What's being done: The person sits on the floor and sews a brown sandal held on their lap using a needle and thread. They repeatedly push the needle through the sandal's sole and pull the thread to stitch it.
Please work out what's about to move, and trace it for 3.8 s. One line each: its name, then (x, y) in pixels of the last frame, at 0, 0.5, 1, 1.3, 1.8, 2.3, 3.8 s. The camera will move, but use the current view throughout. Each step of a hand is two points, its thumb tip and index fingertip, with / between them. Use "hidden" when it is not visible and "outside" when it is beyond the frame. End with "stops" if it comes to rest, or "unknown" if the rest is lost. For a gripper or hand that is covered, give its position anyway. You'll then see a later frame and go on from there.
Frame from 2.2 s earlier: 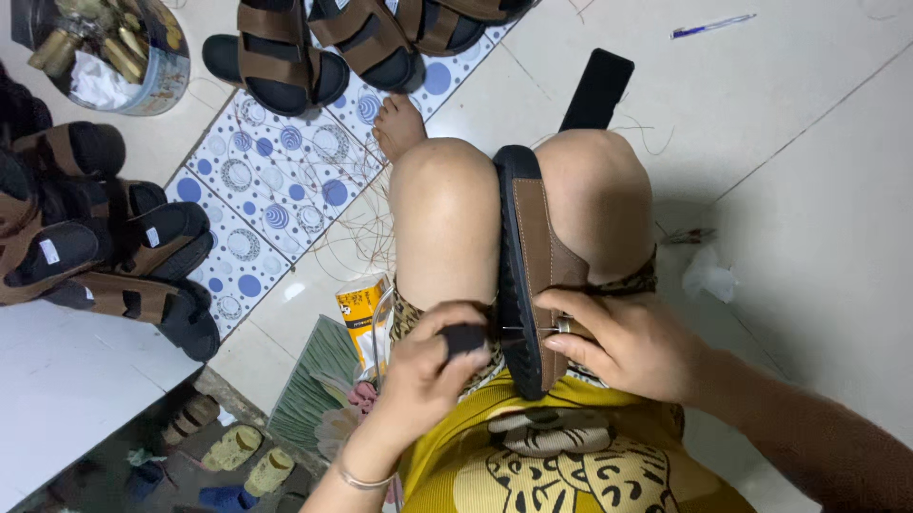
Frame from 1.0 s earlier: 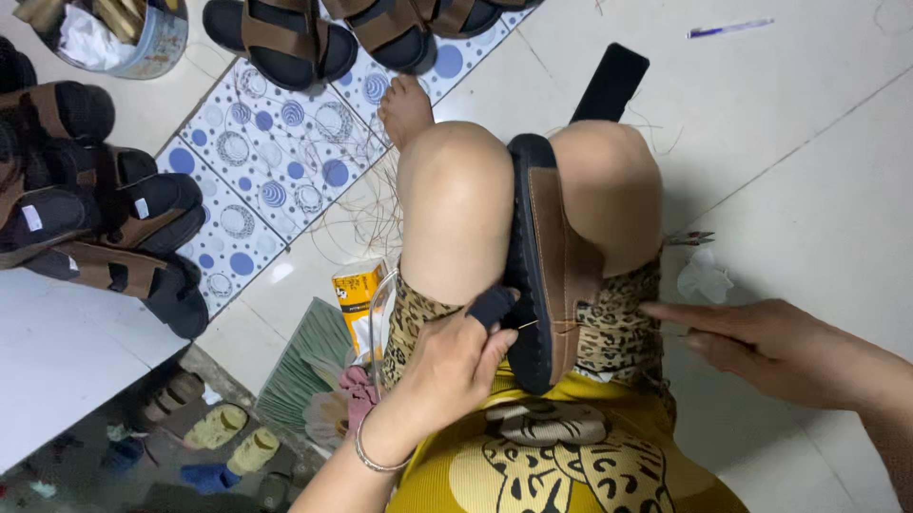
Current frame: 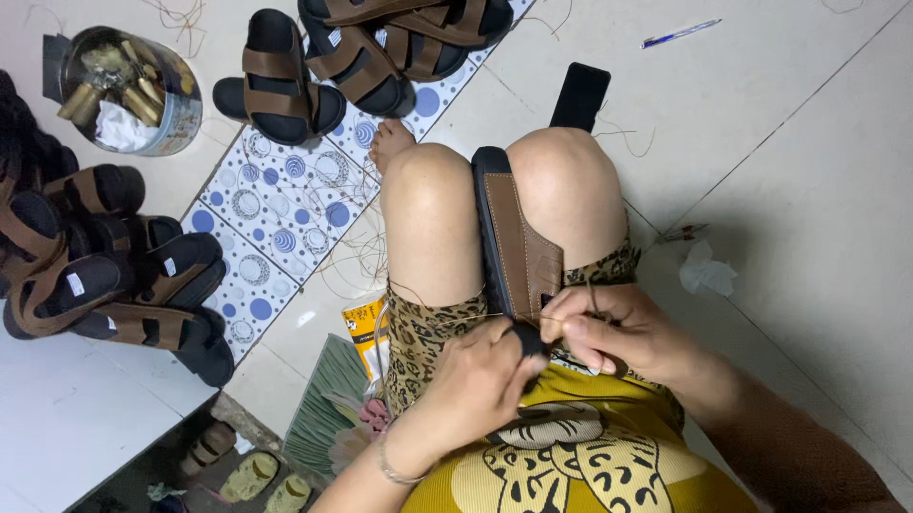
wooden-handled sewing awl: (599, 322) (583, 313) (815, 170) (685, 277) (599, 327) (660, 265) (625, 361)
brown sewing thread: (548, 319) (569, 294) (528, 308) (531, 307) (428, 267) (441, 283) (555, 327)
left hand: (541, 355)/(513, 364) (518, 344)/(512, 349) (474, 347)/(448, 375) (442, 328)/(479, 319) (293, 213)/(321, 184) (306, 212)/(312, 229) (505, 337)/(471, 329)
right hand: (567, 328)/(551, 335) (546, 316)/(521, 309) (779, 156)/(765, 161) (659, 256)/(653, 237) (561, 328)/(553, 342) (629, 223)/(625, 233) (587, 348)/(572, 312)

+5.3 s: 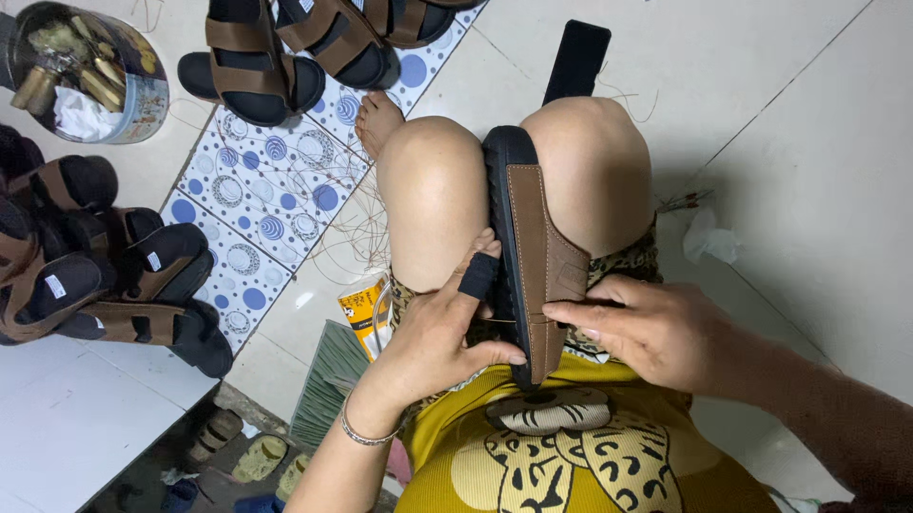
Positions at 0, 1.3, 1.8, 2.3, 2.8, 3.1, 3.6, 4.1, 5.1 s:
wooden-handled sewing awl: (596, 322) (605, 307) (576, 310) (564, 306) (575, 308) (626, 306) (634, 311) (644, 317) (588, 334)
brown sewing thread: (511, 322) (511, 322) (511, 322) (516, 315) (554, 311) (527, 313) (542, 304) (554, 304) (510, 312)
left hand: (524, 358)/(493, 242) (527, 348)/(502, 243) (528, 343)/(496, 240) (509, 332)/(480, 286) (526, 343)/(517, 334) (480, 314)/(478, 292) (456, 305)/(444, 297) (376, 274)/(338, 235) (497, 442)/(493, 424)
right hand: (592, 331)/(550, 309) (618, 328)/(561, 304) (611, 322)/(550, 300) (554, 314)/(545, 292) (567, 317)/(549, 277) (667, 305)/(573, 293) (747, 322)/(653, 286) (606, 325)/(593, 297) (539, 345)/(520, 332)

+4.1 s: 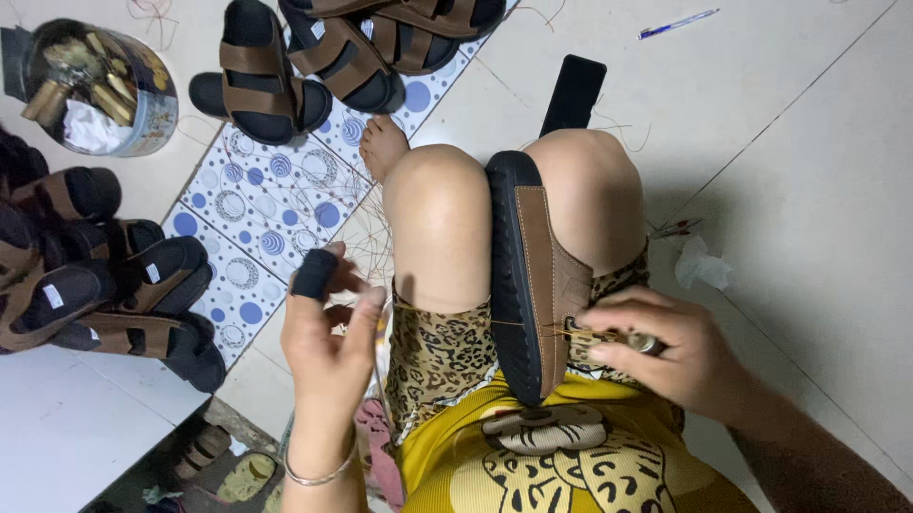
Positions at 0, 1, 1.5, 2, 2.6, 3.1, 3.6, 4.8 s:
wooden-handled sewing awl: (635, 342) (582, 358) (900, 205) (629, 381) (701, 258) (593, 326) (590, 319) (572, 320)
brown sewing thread: (549, 328) (511, 336) (524, 338) (470, 292) (440, 293) (498, 325) (498, 325) (486, 320)
left hand: (380, 294)/(345, 257) (496, 460)/(491, 443) (477, 396)/(450, 422) (370, 227)/(375, 202) (308, 207)/(314, 226) (504, 357)/(478, 258) (515, 359)/(487, 258) (471, 337)/(477, 327)
right hand: (599, 348)/(586, 322) (535, 367)/(517, 354) (869, 186)/(867, 183) (607, 389)/(595, 380) (680, 238)/(672, 225) (584, 337)/(546, 314) (586, 331)/(543, 311) (558, 329)/(540, 290)

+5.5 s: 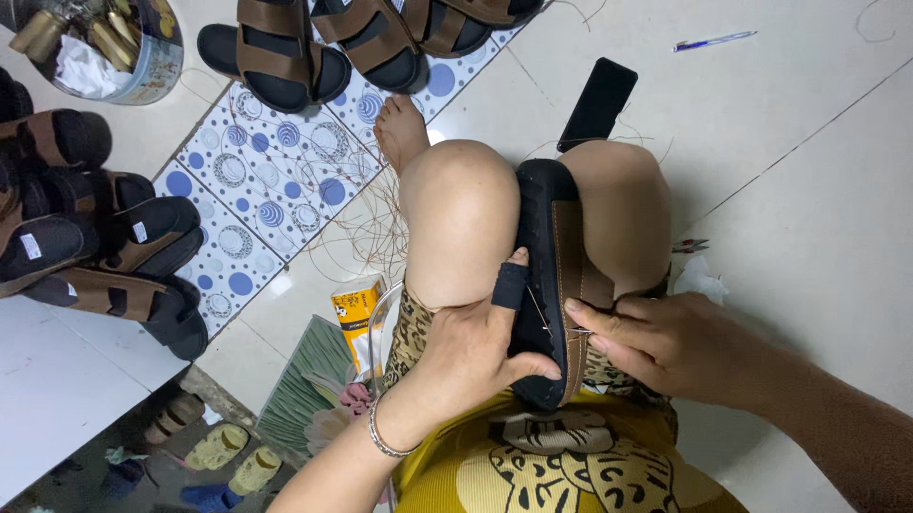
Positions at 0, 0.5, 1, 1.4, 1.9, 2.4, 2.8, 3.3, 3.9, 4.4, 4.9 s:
wooden-handled sewing awl: (602, 333) (599, 332) (607, 330) (560, 328) (584, 331) (739, 357) (652, 352) (628, 366) outside (642, 378) (691, 315)
brown sewing thread: (539, 309) (539, 309) (539, 309) (539, 309) (540, 340) (565, 328) (562, 339) (513, 334) (528, 336) (560, 341) (470, 287)
left hand: (561, 372)/(515, 251) (494, 340)/(436, 267) (549, 372)/(523, 257) (546, 368)/(515, 255) (504, 347)/(506, 352) (451, 323)/(460, 315) (544, 376)/(510, 405) (569, 451)/(543, 438) (492, 377)/(454, 392) (455, 209)/(456, 171) (348, 179)/(369, 195)
right hand: (606, 345)/(571, 303) (603, 343)/(566, 304) (597, 336)/(565, 301) (556, 337)/(556, 305) (570, 346)/(571, 302) (714, 362)/(688, 353) (601, 354)/(609, 356) (583, 364)/(562, 363) (887, 200)/(895, 183) (616, 385)/(618, 386) (682, 310)/(676, 312)

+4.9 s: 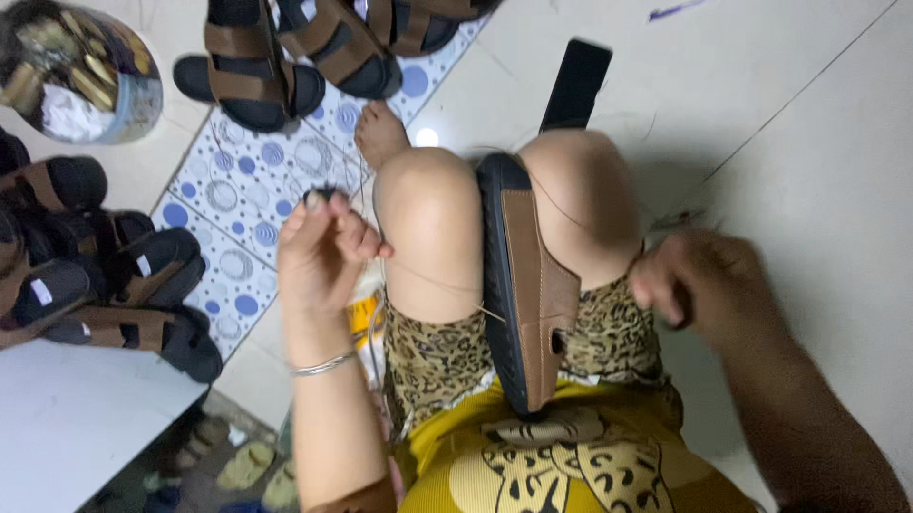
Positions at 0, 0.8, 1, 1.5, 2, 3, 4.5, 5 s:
brown sandal with black sole: (525, 282) (489, 300) (479, 303) (491, 312) (498, 296) (518, 308) (520, 289) (517, 289)
wooden-handled sewing awl: (679, 296) (669, 353) (577, 369) (580, 341) (556, 378) (608, 340) (555, 330) (708, 322)
brown sewing thread: (456, 292) (526, 316) (490, 336) (490, 336) (490, 336) (490, 336) (485, 344) (529, 326)
left hand: (318, 204)/(341, 216) (497, 355)/(460, 339) (483, 368)/(455, 356) (499, 380)/(458, 370) (514, 365)/(480, 361) (480, 379)/(458, 286) (456, 360)/(467, 356) (458, 336)/(444, 354)
right hand: (670, 292)/(664, 295) (624, 337)/(617, 311) (528, 378)/(519, 339) (536, 358)/(540, 319) (527, 382)/(517, 323) (597, 357)/(569, 315) (540, 339)/(534, 301) (681, 339)/(644, 294)

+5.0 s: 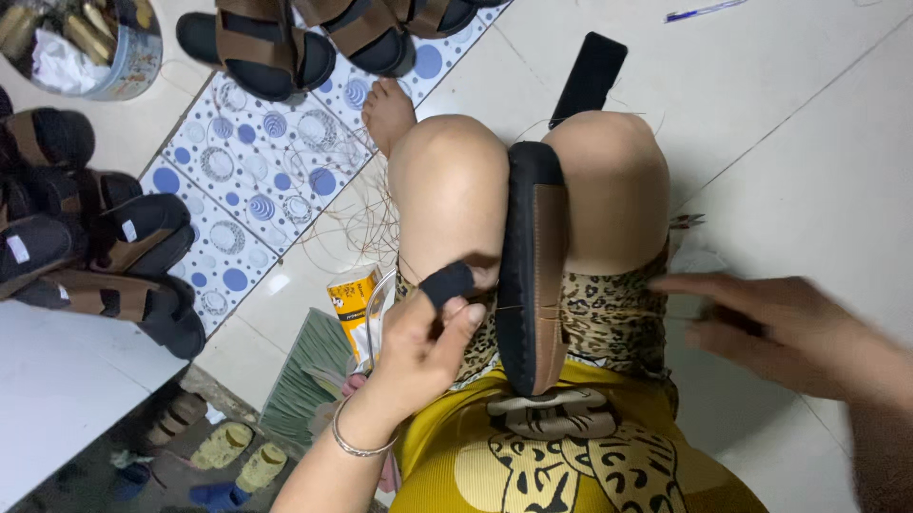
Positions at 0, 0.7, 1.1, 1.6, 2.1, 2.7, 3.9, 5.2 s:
brown sandal with black sole: (532, 268) (532, 268) (532, 268) (532, 268) (532, 268) (535, 273) (544, 274) (553, 265)
wooden-handled sewing awl: (720, 313) (635, 351) (680, 265) (626, 354) (627, 290) (617, 308) (575, 303) (633, 310)
brown sewing thread: (542, 308) (575, 306) (559, 302) (526, 306) (489, 269) (507, 302) (522, 321) (591, 291)
left hand: (473, 310)/(458, 328) (562, 369)/(537, 385) (461, 297)/(453, 288) (428, 264)/(466, 257) (340, 150)/(373, 154) (519, 345)/(502, 237) (491, 349)/(488, 350) (559, 338)/(536, 345)
right hand: (693, 329)/(656, 284) (596, 319)/(569, 324) (653, 226)/(637, 238) (586, 344)/(575, 336) (596, 281)/(584, 308) (597, 321)/(569, 289) (557, 315)/(542, 261) (583, 320)/(579, 321)

